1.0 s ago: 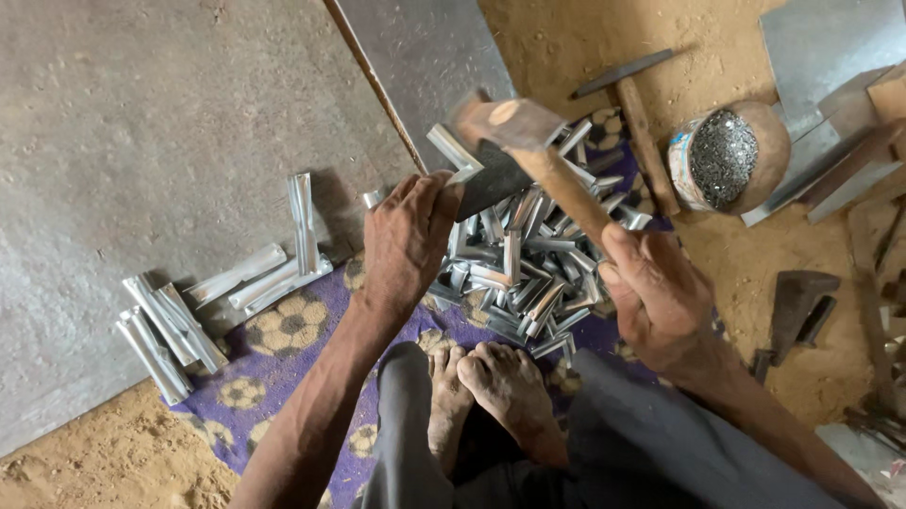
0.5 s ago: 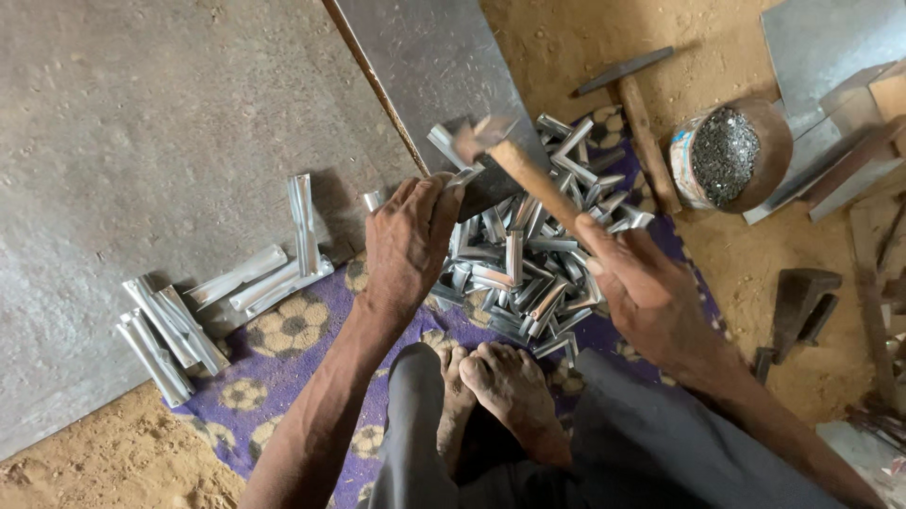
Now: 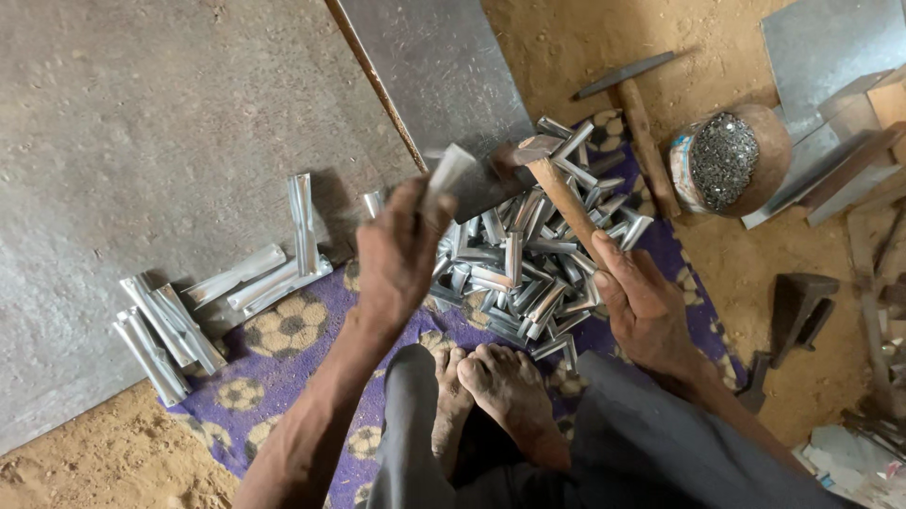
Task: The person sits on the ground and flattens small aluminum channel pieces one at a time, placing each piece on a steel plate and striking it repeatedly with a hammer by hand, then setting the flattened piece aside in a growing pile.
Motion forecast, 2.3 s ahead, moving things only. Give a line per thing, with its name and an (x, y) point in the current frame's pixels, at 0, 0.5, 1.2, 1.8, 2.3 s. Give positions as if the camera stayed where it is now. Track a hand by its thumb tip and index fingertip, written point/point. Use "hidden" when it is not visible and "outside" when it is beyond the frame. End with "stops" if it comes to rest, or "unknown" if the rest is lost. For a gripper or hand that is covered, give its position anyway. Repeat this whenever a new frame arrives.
wooden-handled hammer: (569, 204) (547, 222) (533, 162) (512, 167) (509, 161)
L-shaped aluminum channel piece: (449, 174) (446, 149) (445, 151) (486, 224) (516, 280)
left hand: (439, 193)/(437, 192) (427, 163)/(406, 212) (426, 167)/(403, 210) (428, 250)/(441, 289) (509, 310)/(501, 266)
right hand: (598, 276)/(602, 234) (602, 285)/(605, 260) (577, 233)/(577, 196) (560, 231)/(546, 196) (534, 298)/(531, 254)

